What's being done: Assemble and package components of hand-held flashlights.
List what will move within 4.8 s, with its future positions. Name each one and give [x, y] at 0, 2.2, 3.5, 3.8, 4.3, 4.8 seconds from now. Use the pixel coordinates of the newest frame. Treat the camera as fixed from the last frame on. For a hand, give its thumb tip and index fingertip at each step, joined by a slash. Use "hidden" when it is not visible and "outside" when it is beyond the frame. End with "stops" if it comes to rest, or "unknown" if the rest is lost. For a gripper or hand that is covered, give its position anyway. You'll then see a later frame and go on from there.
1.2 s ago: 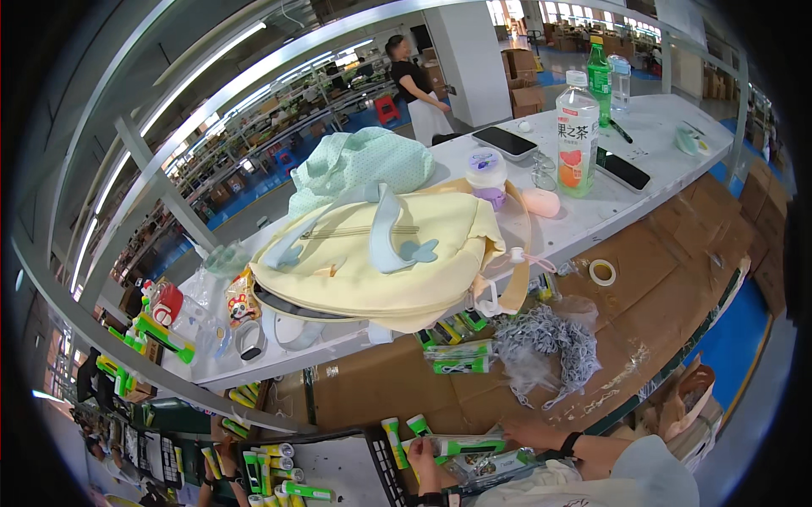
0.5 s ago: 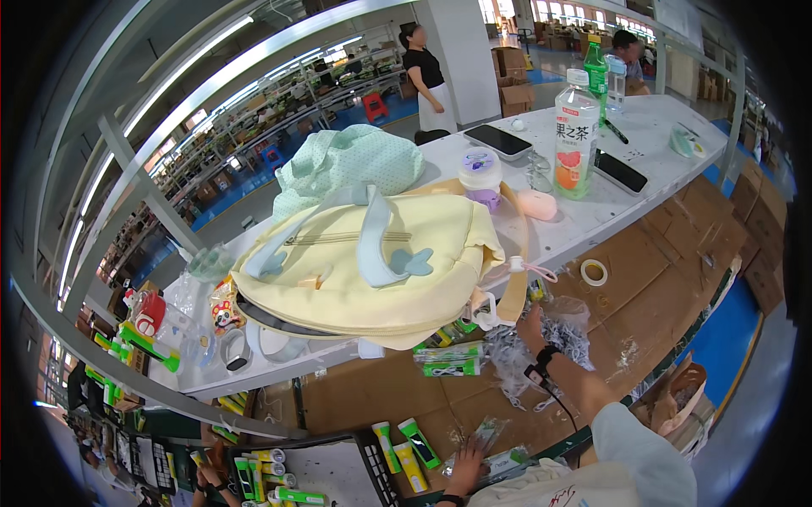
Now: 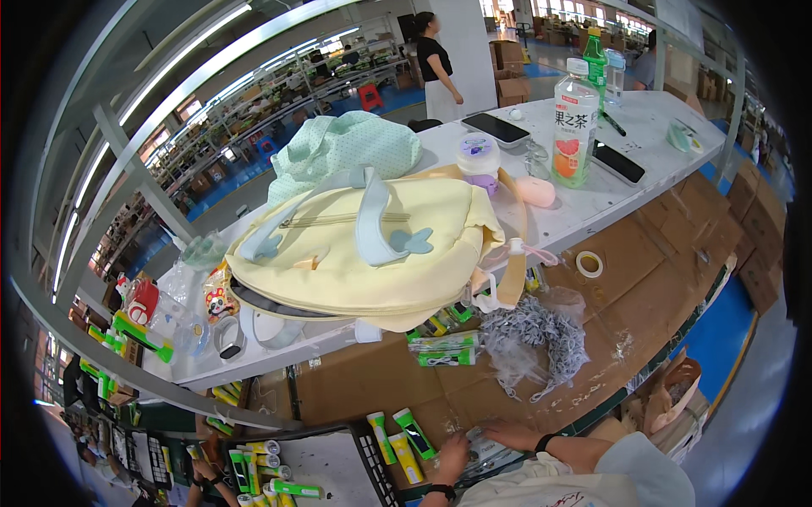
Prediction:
green flashlight with black panel: [415, 433] [432, 429] [498, 432] [498, 421] [493, 429] [497, 424]
clear printed plastic bag: [480, 447] [442, 478] [540, 416] [529, 401] [504, 412] [514, 408]
left hand: [466, 446]/[465, 441] [449, 491]/[445, 489] [490, 450]/[485, 431] [470, 449]/[467, 436] [452, 454]/[450, 452] [451, 439]/[451, 435]
right hand: [489, 441]/[481, 429] [424, 426]/[428, 416] [496, 426]/[488, 419] [514, 372]/[514, 359] [535, 358]/[532, 336] [541, 344]/[541, 338]

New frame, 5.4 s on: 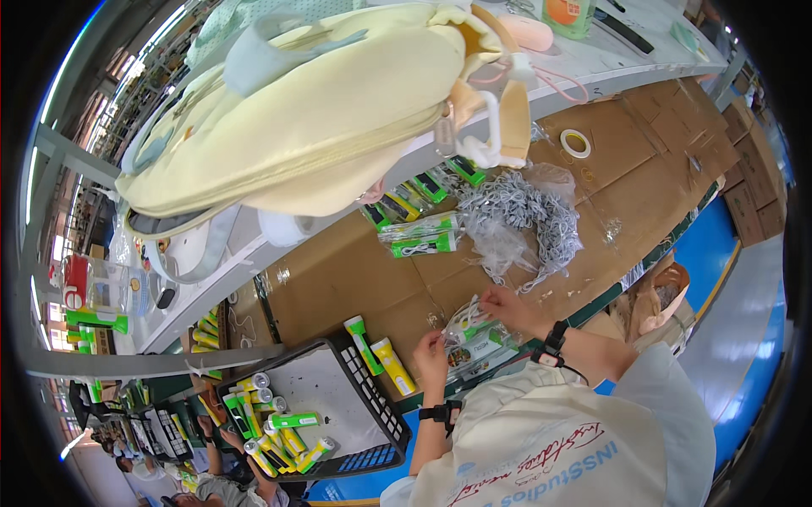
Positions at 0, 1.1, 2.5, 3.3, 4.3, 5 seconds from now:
green flashlight with black panel: [472, 332] [488, 329] [499, 269] hidden hidden hidden
clear printed plastic bag: [467, 328] [485, 326] [493, 272] hidden hidden hidden
clear printed plastic bag: hidden hidden [469, 357] [466, 352] [474, 343] [490, 330]
left hand: [442, 337]/[441, 333] [464, 327]/[457, 315] [394, 338]/[400, 339] [473, 376]/[467, 356] [469, 344]/[463, 346] [456, 346]/[454, 346]
right hand: [481, 307]/[482, 308] [485, 316]/[487, 310] [535, 247]/[527, 237] [491, 340]/[472, 325] [488, 333]/[489, 326] [518, 305]/[512, 303]

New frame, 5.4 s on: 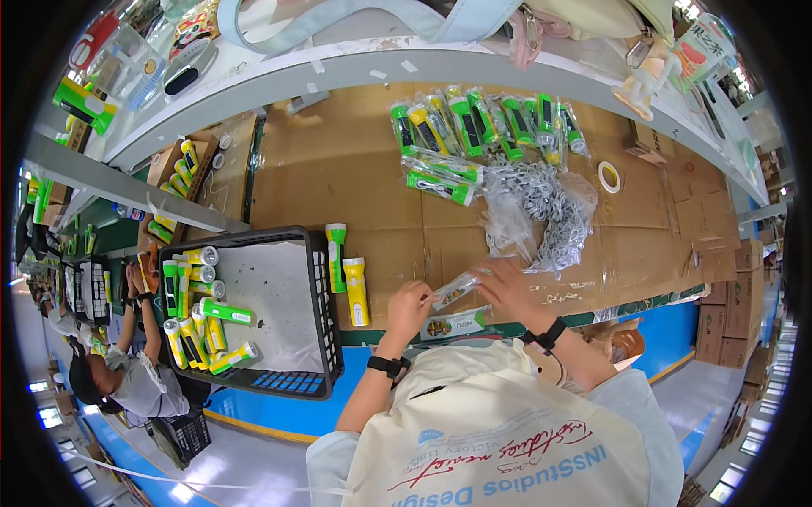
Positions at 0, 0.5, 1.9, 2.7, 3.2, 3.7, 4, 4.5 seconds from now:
yellow and green flashlight: [357, 292] [357, 292] [357, 292] [357, 292] [352, 292] [428, 243] [450, 279] [469, 313]
clear printed plastic bag: [454, 290] [441, 295] [448, 311] [415, 328] [415, 320] [414, 311] [455, 335] [452, 316]
left hand: [436, 297]/[429, 298] [438, 295]/[436, 292] [450, 315]/[434, 291] [377, 326]/[371, 329] [376, 357]/[371, 357] [387, 324]/[383, 323] [429, 326]/[423, 327] [430, 326]/[437, 319]
right hand: [484, 284]/[478, 271] [458, 293]/[454, 286] [451, 330]/[453, 309] [416, 306]/[415, 298] [338, 289]/[354, 282] [406, 243]/[401, 243] [433, 284]/[427, 271] [467, 315]/[455, 297]

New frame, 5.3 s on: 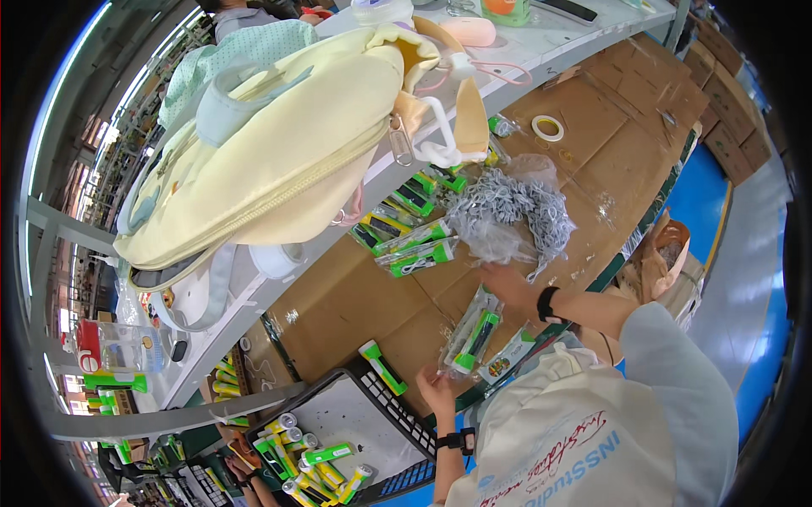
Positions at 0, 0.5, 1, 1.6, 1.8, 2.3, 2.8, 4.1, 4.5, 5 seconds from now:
yellow and green flashlight: [476, 340] [475, 337] [475, 340] [465, 347] [466, 336] [492, 155] hidden hidden hidden hidden
clear printed plastic bag: [471, 340] [471, 338] [471, 344] [461, 349] [459, 339] [490, 155] hidden hidden hidden hidden
clear printed plastic bag: [485, 302] [485, 302] [485, 302] [485, 302] [485, 302] [478, 308] [465, 315] [489, 386] [450, 415] [436, 415]
small white cable: hidden [488, 274] [448, 347] hidden hidden hidden hidden hidden hidden hidden
left hand: [443, 374]/[437, 372] [444, 365]/[444, 365] [446, 359]/[446, 359] [435, 359]/[435, 358] [416, 359]/[414, 358] [493, 349]/[477, 323] [466, 341]/[463, 331] [470, 383]/[465, 375] [448, 419]/[447, 422] [446, 418]/[445, 418]
right hand: [489, 292]/[483, 283] [496, 278]/[488, 263] [451, 342]/[447, 334] [472, 336]/[471, 331] [503, 314]/[500, 311] [481, 169]/[482, 167] [497, 321]/[479, 309] [479, 371]/[487, 372] [399, 353]/[404, 345] [386, 363]/[389, 363]

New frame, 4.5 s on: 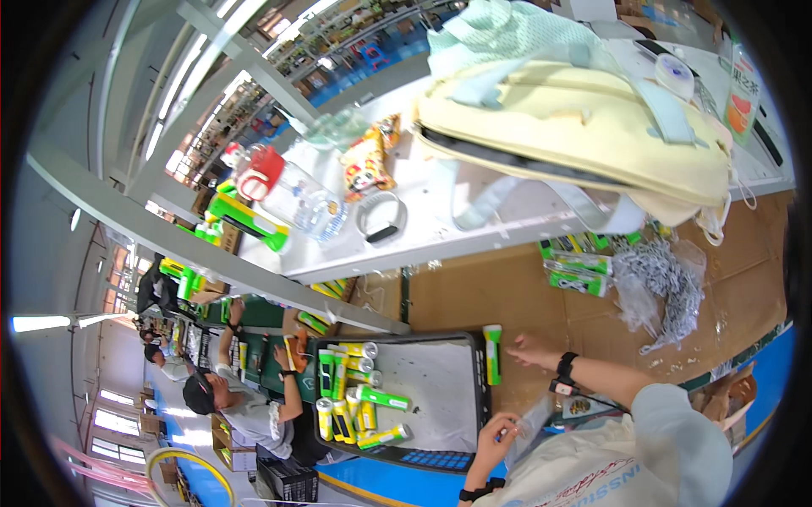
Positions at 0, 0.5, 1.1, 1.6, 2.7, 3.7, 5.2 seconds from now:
green flashlight with yellow trim: [492, 354] [489, 357] [574, 365] [607, 386] [590, 370] [589, 364] [635, 312]
clear printed plastic bag: [530, 425] [516, 420] [574, 412] [612, 394] [591, 369] [593, 360] [634, 311]
left hand: [520, 427]/[517, 430] [517, 427]/[515, 426] [554, 414]/[552, 410] [595, 399]/[593, 394] [550, 386]/[549, 384] [555, 372]/[553, 369] [570, 392]/[577, 375]
right hand: [508, 351]/[513, 347] [490, 353]/[491, 354] [575, 359]/[568, 346] [610, 388]/[602, 377] [655, 302]/[662, 290] [595, 355]/[595, 353] [651, 309]/[652, 308]

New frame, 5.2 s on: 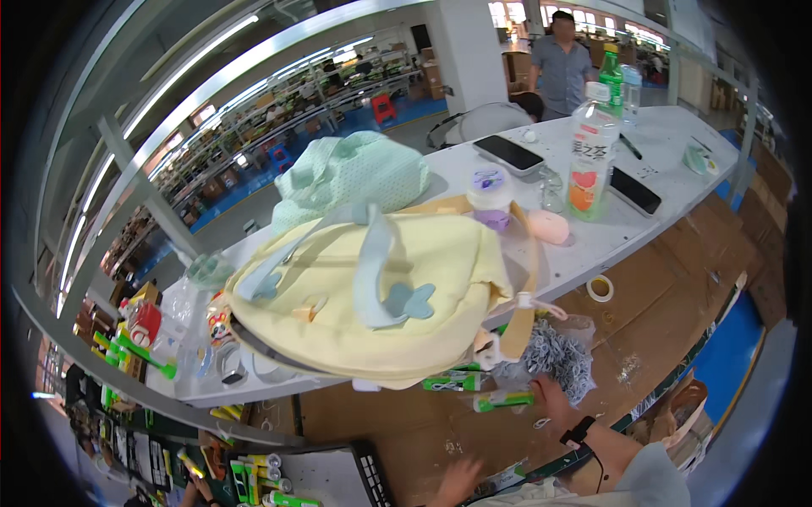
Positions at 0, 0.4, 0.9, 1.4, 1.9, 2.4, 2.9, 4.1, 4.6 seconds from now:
clear printed plastic bag: [505, 478] [505, 478] [494, 483] [484, 474] [482, 466] [506, 467] [497, 466] [479, 475] [473, 468]
left hand: [473, 475]/[473, 460] [483, 486]/[489, 470] [475, 476]/[477, 474] [442, 472]/[440, 469] [467, 481]/[471, 470] [472, 475]/[471, 474] [482, 475]/[472, 477] [451, 484]/[450, 485] [456, 491]/[456, 489]
right hand: [529, 387]/[531, 385] [514, 320]/[518, 313] [496, 474]/[491, 467] [497, 458]/[496, 459] [493, 460]/[494, 460] [512, 441]/[507, 438] [512, 460]/[511, 455] [501, 429]/[497, 422] [477, 375]/[470, 361]

